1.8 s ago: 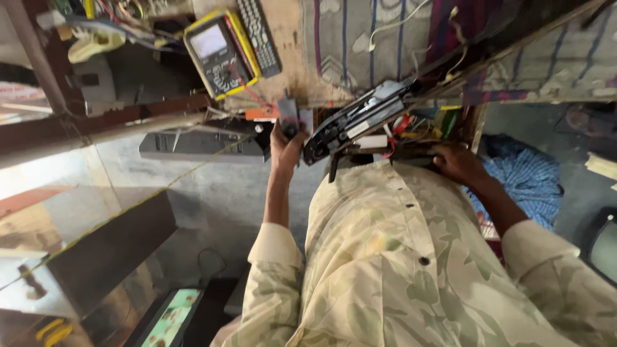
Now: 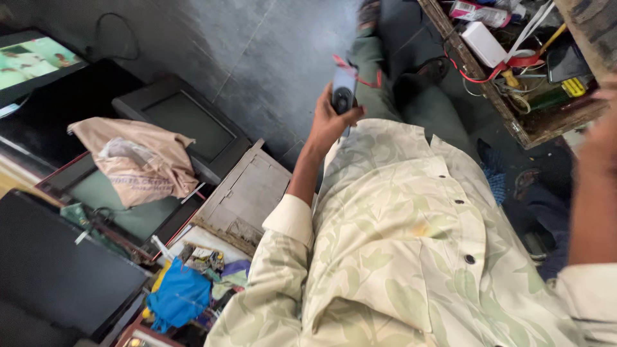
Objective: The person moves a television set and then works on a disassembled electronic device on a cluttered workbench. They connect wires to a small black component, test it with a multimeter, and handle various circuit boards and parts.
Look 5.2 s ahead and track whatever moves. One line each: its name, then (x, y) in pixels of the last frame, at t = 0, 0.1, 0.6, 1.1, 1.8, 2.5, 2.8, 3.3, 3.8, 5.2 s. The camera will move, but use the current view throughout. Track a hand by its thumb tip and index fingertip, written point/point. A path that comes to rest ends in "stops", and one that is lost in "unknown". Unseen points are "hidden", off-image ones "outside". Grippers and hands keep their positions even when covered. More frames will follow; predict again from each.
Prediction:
black speaker with red wire: (343, 93) (330, 96) (279, 81) (271, 97) (262, 73) (244, 70) (226, 69) (246, 85) (304, 130) outside
slim black speaker with red wire: hidden hidden hidden hidden outside outside (248, 90) (238, 121) (298, 160) outside
left hand: (363, 106)/(348, 94) (349, 108)/(336, 96) (290, 79)/(285, 77) (280, 91)/(277, 90) (269, 67)/(273, 62) (256, 61)/(257, 58) (237, 79)/(241, 63) (248, 126)/(266, 90) (307, 166)/(321, 123) outside
right hand: (608, 93)/(604, 87) (471, 55)/(466, 51) outside unknown

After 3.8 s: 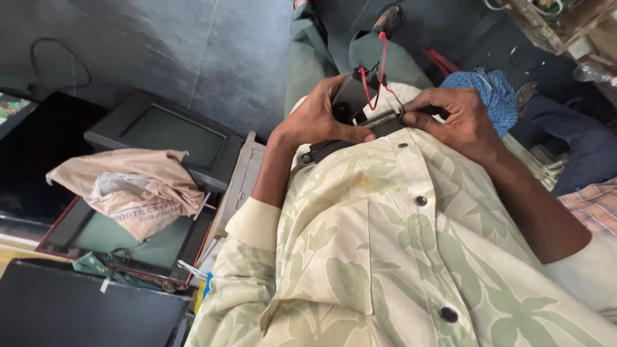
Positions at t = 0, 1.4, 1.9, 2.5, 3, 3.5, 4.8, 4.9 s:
black speaker with red wire: (349, 101) outside outside (323, 10) (413, 42) (529, 65) (608, 30) (612, 39)
slim black speaker with red wire: (355, 137) outside outside stops
left hand: (370, 141)/(363, 87) outside outside outside outside outside/(576, 48) outside (599, 101)/outside
right hand: (406, 123)/(404, 112) (423, 98)/(426, 94) (416, 100)/(417, 93) outside outside outside outside outside

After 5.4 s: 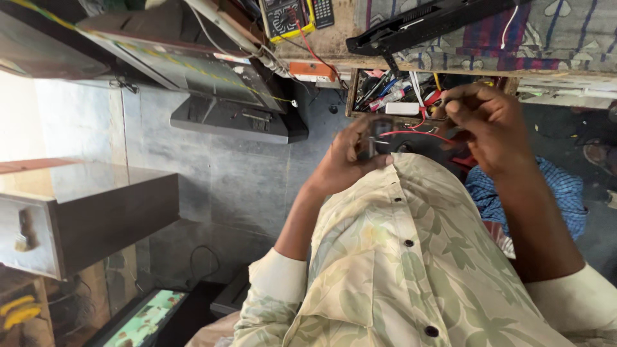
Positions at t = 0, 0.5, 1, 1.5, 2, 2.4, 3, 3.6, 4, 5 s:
black speaker with red wire: (379, 140) (395, 125) (451, 144) (504, 168) (563, 175) (563, 172) (525, 173) (474, 184) (457, 176) (505, 57)
left hand: (391, 160)/(384, 119) (384, 149)/(361, 121) (427, 177)/(460, 147) (506, 205)/(538, 179) (556, 205)/(579, 187) (558, 200)/(575, 180) (526, 199)/(542, 179) (467, 193)/(478, 171) (444, 183)/(452, 163) (504, 77)/(497, 48)
right hand: (449, 109)/(443, 101) (464, 120)/(461, 109) (521, 116)/(517, 104) (552, 146)/(550, 132) (611, 163)/(611, 148) (616, 155)/outside (581, 155)/(578, 150) (535, 182)/(528, 177) (524, 179)/(518, 167) outside

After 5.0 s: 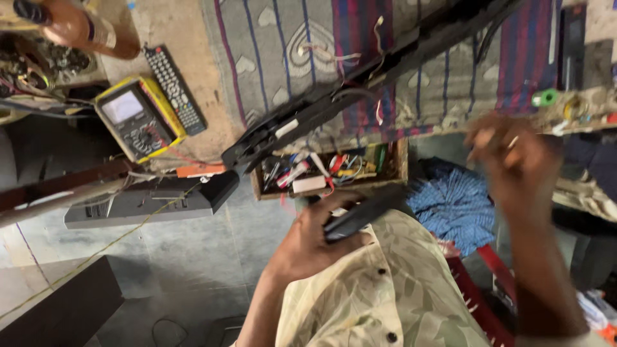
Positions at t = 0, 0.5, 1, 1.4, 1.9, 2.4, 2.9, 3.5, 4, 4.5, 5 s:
black speaker with red wire: (366, 212) (378, 139) (404, 74) (446, 48) (409, 31) (347, 72) (348, 76) (342, 78) (342, 78) (342, 76) (340, 101)
opened black flat-screen television: (371, 82) (396, 70) (416, 76) (424, 80) (424, 79) (422, 84) (402, 96) (390, 101) (378, 106) (383, 102) (378, 83)
left hand: (369, 243)/(358, 197) (386, 161)/(368, 130) (409, 95)/(399, 58) (442, 74)/(439, 36) (405, 62)/(395, 26) (359, 85)/(335, 71) (354, 96)/(332, 78) (350, 101)/(325, 82) (351, 112)/(322, 81) (352, 110)/(324, 81) (352, 134)/(327, 107)
right hand: (483, 141)/(490, 137) (527, 19)/(542, 9) (532, 54)/(544, 48) (535, 56)/(542, 53) (533, 62)/(544, 55) (535, 65)/(550, 57) (416, 89)/(408, 89) (420, 95)/(419, 91) (410, 100)/(414, 92) (404, 99)/(412, 88) (381, 70)/(385, 65)

